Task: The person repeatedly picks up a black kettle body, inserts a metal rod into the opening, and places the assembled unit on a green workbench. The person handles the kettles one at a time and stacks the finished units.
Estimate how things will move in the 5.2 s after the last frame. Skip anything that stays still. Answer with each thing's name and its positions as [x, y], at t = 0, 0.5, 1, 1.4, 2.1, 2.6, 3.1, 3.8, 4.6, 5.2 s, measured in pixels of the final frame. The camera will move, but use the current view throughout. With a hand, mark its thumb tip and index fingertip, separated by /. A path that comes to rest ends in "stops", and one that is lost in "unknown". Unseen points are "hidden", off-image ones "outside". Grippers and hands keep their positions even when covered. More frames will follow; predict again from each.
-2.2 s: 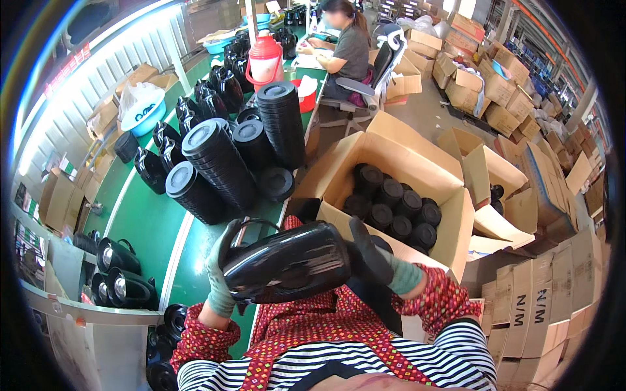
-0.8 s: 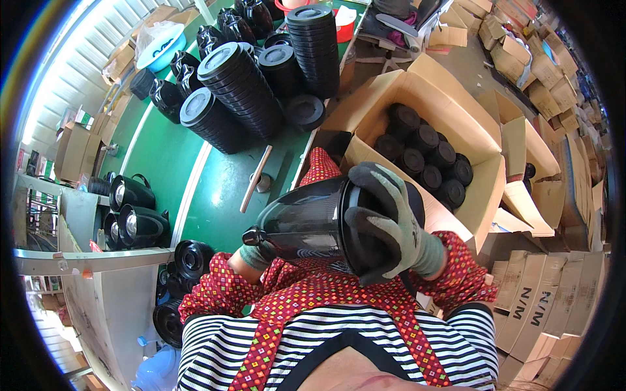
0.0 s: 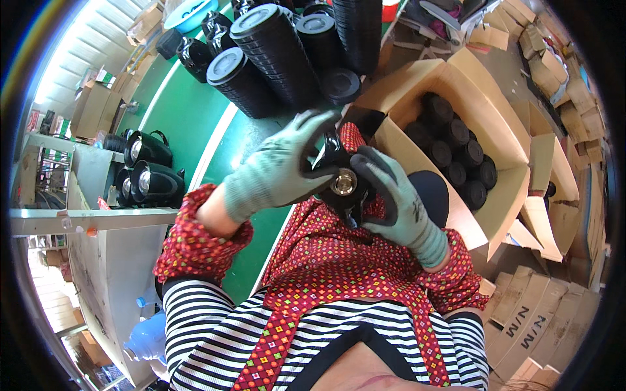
glossy black kettle body: [342, 186] [354, 183] [400, 199] [385, 209] [381, 188] [378, 174] [389, 173] [404, 170] stops
metal T-handle wrench: [285, 147] [285, 147] [285, 147] [286, 147] [343, 138] [407, 132] [405, 133] [403, 135] [411, 139] [407, 135]
round black base cap: [424, 175] [425, 167] [425, 160] [386, 183] [380, 177] [375, 173] [383, 171] [394, 169] [404, 170] [406, 166]
left hand: [323, 177]/[333, 115] [335, 217]/[356, 186] [331, 234]/[331, 189] [277, 166]/[275, 138] [419, 174]/[439, 152] [423, 205]/[443, 186] [413, 173]/[410, 120] [382, 144]/[388, 139] [385, 162]/[402, 140] [440, 182]/[451, 160]
right hand: [358, 222]/[356, 162] [371, 221]/[358, 182] [427, 163]/[424, 157] [386, 196]/[384, 171] [387, 157]/[380, 140] [386, 168]/[380, 146] [392, 179]/[386, 145] [415, 170]/[407, 137] [419, 136]/[406, 127] [368, 125]/[353, 115]

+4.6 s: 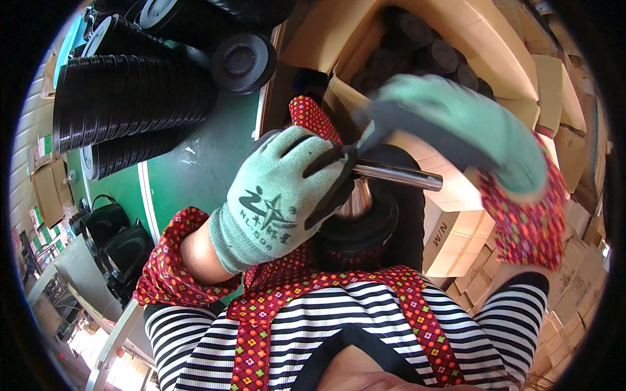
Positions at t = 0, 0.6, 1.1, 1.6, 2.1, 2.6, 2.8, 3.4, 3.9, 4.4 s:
glossy black kettle body: [356, 239] [356, 239] [356, 239] [356, 239] [356, 239] [335, 234] [334, 195] [105, 213] [98, 117] [91, 119]
glossy black kettle body: [127, 252] [127, 252] [127, 252] [127, 252] [127, 252] [127, 252] [127, 252] [127, 252] [127, 252] [119, 238]
metal T-handle wrench: [360, 176] [350, 167] [341, 160] [337, 174] [356, 163] [218, 157] [216, 168] [218, 162] stops
round black base cap: [356, 213] [357, 212] [359, 211] [345, 233] [343, 207] [350, 190] [366, 126] hidden hidden hidden
left hand: [328, 198]/[349, 158] [415, 218]/[435, 175] [331, 296]/[350, 264] [319, 216]/[321, 155] [326, 172]/[336, 142] [218, 180]/[208, 168] [232, 192]/[202, 167] [128, 217]/[135, 207] [113, 108]/[109, 119] [137, 225]/[122, 227]
right hand: [379, 142]/[355, 124] [291, 134]/[264, 126] [351, 195]/[340, 161] [345, 212]/[343, 159] [351, 197]/[376, 147] [360, 226]/[358, 172] [390, 154]/[387, 116] [254, 160]/[249, 146] [268, 185]/[252, 173] [263, 181]/[251, 170]

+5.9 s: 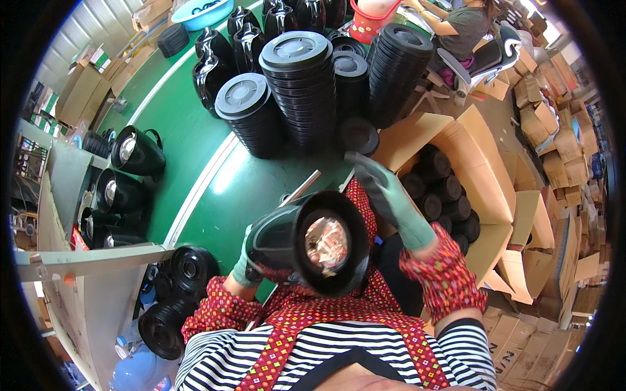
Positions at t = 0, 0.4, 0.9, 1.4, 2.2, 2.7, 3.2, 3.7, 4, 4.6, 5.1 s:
glossy black kettle body: [305, 242] [293, 242] [333, 244] [370, 261] [366, 291] [374, 283] [388, 286] [364, 276] [367, 278] [387, 282] [371, 304]
metal T-handle wrench: [296, 193] [296, 193] [296, 193] [296, 193] [296, 193] [296, 193] [296, 193] [296, 193] [296, 193] [296, 193] [367, 208]
round black base cap: [358, 136] [363, 136] [396, 244] [431, 270] [413, 315] [435, 302] [451, 304] [429, 298] [438, 299] [402, 246] [404, 253]
left hand: [300, 247]/[296, 214] [285, 239]/[295, 217] [326, 235]/[345, 228] [337, 255]/[346, 232] [358, 269]/[370, 240] [330, 258]/[332, 231] [340, 260]/[343, 233] [344, 257]/[357, 239] [351, 270]/[365, 244] [277, 231]/[271, 190] [338, 227]/[347, 194]
right hand: [353, 174]/[350, 157] [343, 147]/[361, 120] [375, 277]/[394, 208] [429, 301]/[437, 226] [388, 341]/[404, 290] [416, 308]/[443, 248] [442, 311]/[457, 255] [401, 339]/[435, 282] [404, 329]/[439, 273] [393, 246]/[380, 234] [410, 228]/[412, 204]

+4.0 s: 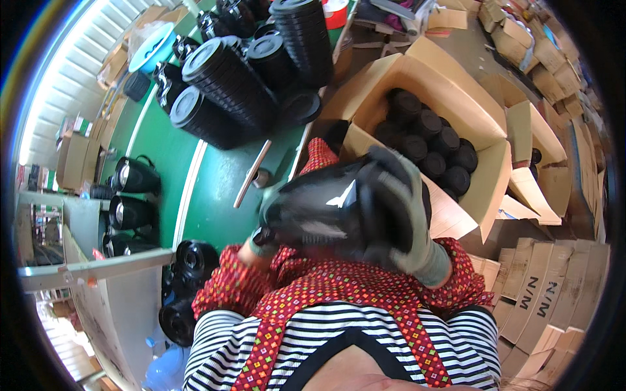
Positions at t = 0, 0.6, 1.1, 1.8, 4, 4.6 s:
glossy black kettle body: [321, 211] [363, 220] [353, 247] stops
metal T-handle wrench: [255, 175] [255, 175] [311, 152] hidden [353, 152] [341, 167]
round black base cap: [381, 207] [366, 180] [355, 179] [341, 176] [370, 180] [348, 203]
left hand: [318, 214]/[331, 188] [258, 204]/[241, 169] [287, 174]/[289, 145] [396, 214]/[410, 184] [338, 140]/[353, 158] [329, 175]/[331, 159]
right hand: [359, 252]/[366, 175] [357, 181]/[344, 176] [359, 156]/[347, 131] [347, 171]/[344, 152] [350, 169]/[346, 155] [342, 175]/[347, 151]

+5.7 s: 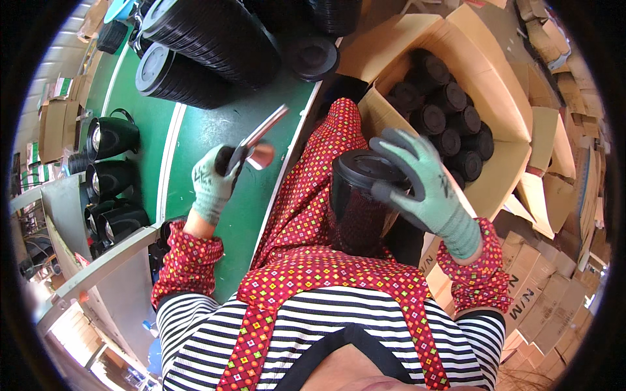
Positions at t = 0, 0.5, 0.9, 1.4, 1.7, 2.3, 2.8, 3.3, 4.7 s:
glossy black kettle body: [364, 205] [343, 157] [141, 152] [128, 61] [131, 49] stops
glossy black kettle body: [112, 137] [112, 137] [112, 137] [112, 137] [112, 137] [119, 138] [230, 191] [271, 188] [299, 213]
metal T-handle wrench: [257, 145] [236, 170] stops
round black base cap: [370, 169] [405, 97] hidden hidden hidden hidden hidden hidden hidden
round black base cap: [312, 58] [312, 58] [312, 58] [312, 58] [312, 58] [312, 58] [312, 58] [312, 58] [375, 224]
left hand: [242, 156]/[237, 153] [289, 240]/[265, 178] [158, 184]/[162, 172] [137, 63]/[138, 64] [147, 66]/[121, 80] [145, 152]/[126, 148] [193, 211]/[166, 186] [270, 185]/[289, 161] [278, 176]/[304, 162]
right hand: [378, 195]/[378, 146] [404, 109]/[381, 95] [291, 136]/[287, 126] [294, 178]/[284, 160] [301, 175]/[290, 158] [241, 158]/[237, 106] [273, 181]/[268, 133] [298, 118]/[288, 100] [371, 243]/[378, 151]

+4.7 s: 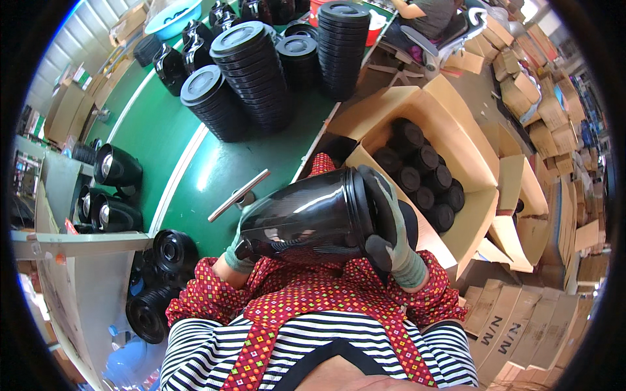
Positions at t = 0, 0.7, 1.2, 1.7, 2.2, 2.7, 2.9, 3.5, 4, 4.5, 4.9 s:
glossy black kettle body: [303, 217] [334, 235] [338, 240] [327, 228] [341, 211] [361, 240] [351, 246] [332, 222] stops
metal T-handle wrench: [241, 196] [241, 196] [241, 196] [241, 196] [241, 196] [241, 196] [239, 194] [369, 182] [363, 197] [366, 189] [370, 189]
round black base cap: [366, 212] [389, 232] [398, 245] [382, 234] [399, 215] [369, 200] [353, 214] [373, 200] [351, 201] [359, 186] [381, 203]
left hand: [280, 203]/[302, 196] [287, 222]/[279, 187] [295, 225]/[295, 190] [298, 222]/[307, 192] [290, 198]/[303, 188] [244, 216]/[234, 177] [224, 210]/[225, 182] [365, 193]/[377, 155] [420, 231]/[421, 211] [412, 239]/[414, 223] [384, 188]/[375, 159]
right hand: [362, 238]/[365, 173] [399, 184]/[350, 184] [413, 205]/[378, 177] [393, 222]/[372, 189] [402, 204]/[392, 180] [366, 197]/[349, 194] [353, 201]/[341, 192] [359, 166]/[351, 157] [360, 196]/[354, 176] [352, 194]/[347, 176] [367, 211]/[364, 181]

